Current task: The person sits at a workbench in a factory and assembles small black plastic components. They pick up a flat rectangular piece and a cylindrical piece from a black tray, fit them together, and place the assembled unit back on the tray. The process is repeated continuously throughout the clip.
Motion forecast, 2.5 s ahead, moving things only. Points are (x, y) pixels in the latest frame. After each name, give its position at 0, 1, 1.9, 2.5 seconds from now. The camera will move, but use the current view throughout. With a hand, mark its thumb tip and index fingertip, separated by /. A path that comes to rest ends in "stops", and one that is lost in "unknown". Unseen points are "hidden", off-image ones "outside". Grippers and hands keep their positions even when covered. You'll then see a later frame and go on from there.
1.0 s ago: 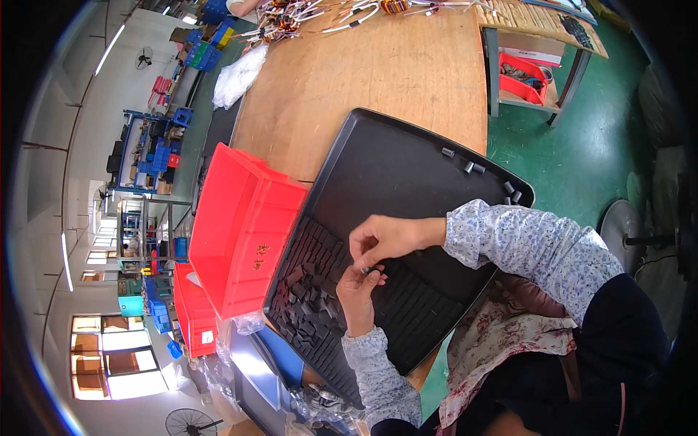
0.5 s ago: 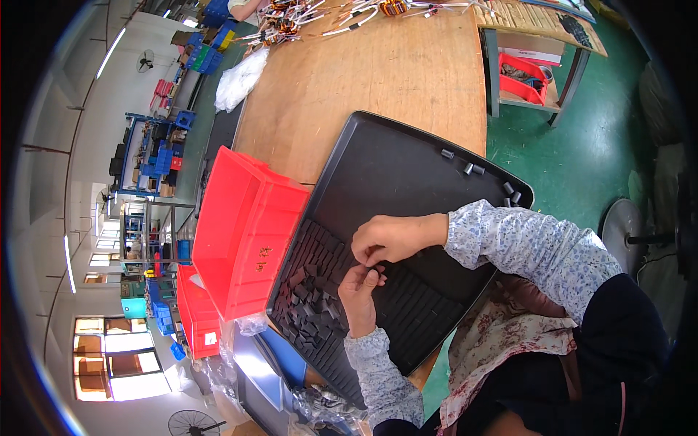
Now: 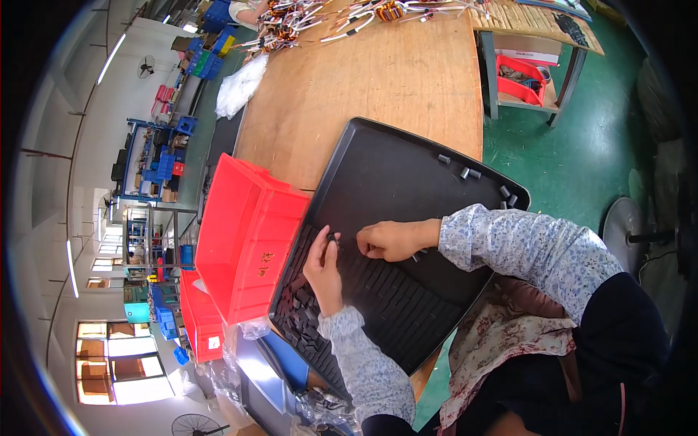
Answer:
left hand: (333, 243)/(328, 229) (339, 288)/(332, 284) (331, 301)/(322, 296) (347, 296)/(339, 291)
right hand: (371, 255)/(367, 248) (393, 240)/(390, 232) (384, 232)/(375, 223) (385, 234)/(375, 224)

